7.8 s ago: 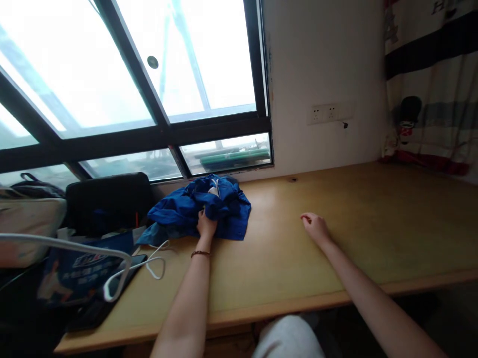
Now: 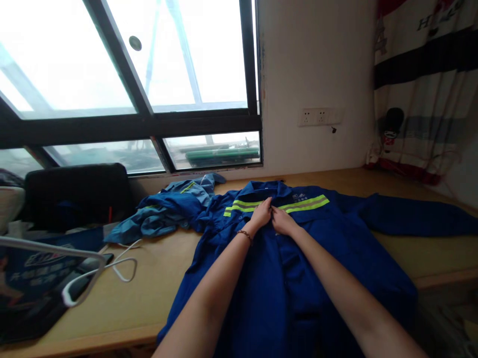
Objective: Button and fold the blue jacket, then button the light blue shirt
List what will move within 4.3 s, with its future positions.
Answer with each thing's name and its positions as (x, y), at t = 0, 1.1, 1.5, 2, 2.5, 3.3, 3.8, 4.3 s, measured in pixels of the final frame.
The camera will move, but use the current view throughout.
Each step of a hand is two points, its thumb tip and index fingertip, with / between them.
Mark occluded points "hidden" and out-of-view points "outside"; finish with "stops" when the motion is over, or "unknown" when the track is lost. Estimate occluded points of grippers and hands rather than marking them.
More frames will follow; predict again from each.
blue jacket with reflective stripes: (282, 259) (273, 260) (273, 259) (275, 256) (273, 258) stops
left hand: (268, 209)/(269, 201) (265, 220)/(264, 211) (265, 220)/(263, 211) (263, 213)/(265, 212) (262, 211)/(262, 209) (265, 211)/(261, 212) (263, 213)/(257, 209) (265, 212)/(259, 208)
right hand: (274, 220)/(270, 209) (279, 219)/(280, 216) (274, 211)/(275, 210) (271, 215)/(269, 215) (269, 210)/(266, 209) (266, 214)/(267, 213) (266, 214)/(265, 208) (267, 224)/(269, 222)

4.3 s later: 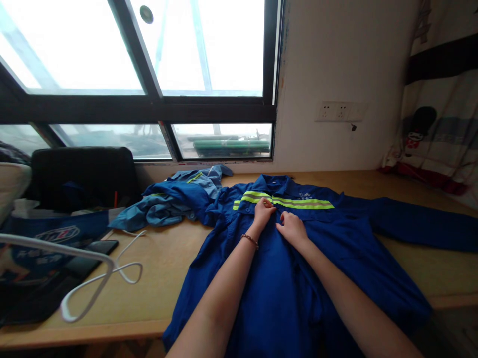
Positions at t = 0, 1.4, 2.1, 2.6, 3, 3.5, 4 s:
left hand: (276, 209)/(271, 205) (282, 228)/(279, 227) (281, 226)/(278, 224) (281, 225)/(278, 223) (283, 226)/(279, 227) (281, 223)/(276, 225) (277, 226)/(269, 220)
right hand: (279, 222)/(282, 220) (287, 218)/(288, 219) (288, 217)/(286, 218) (284, 223)/(285, 220) (281, 230)/(280, 226) (280, 230)/(280, 226) (287, 224)/(281, 222)

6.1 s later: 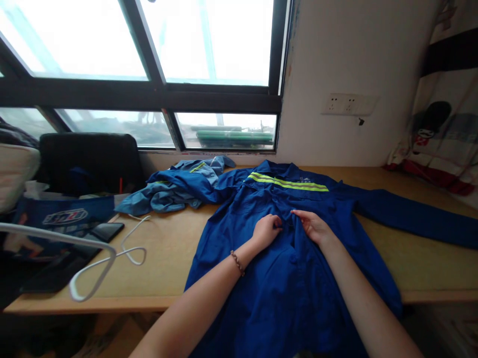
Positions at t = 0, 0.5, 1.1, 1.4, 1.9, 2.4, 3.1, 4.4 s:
blue jacket with reflective stripes: (290, 239) (287, 240) (288, 241) (286, 241) (286, 241) (286, 240) (289, 225) (285, 229)
left hand: (281, 230)/(282, 227) (280, 221)/(277, 219) (281, 223)/(279, 221) (281, 219)/(278, 221) (277, 222)/(271, 216) (279, 221)/(273, 215) (280, 208)/(277, 201) (278, 226)/(277, 226)
right hand: (294, 213)/(291, 213) (289, 218)/(284, 217) (286, 221)/(284, 220) (280, 224)/(283, 224) (279, 227)/(277, 218) (283, 230)/(284, 227) (297, 218)/(294, 213) (293, 227)/(284, 224)

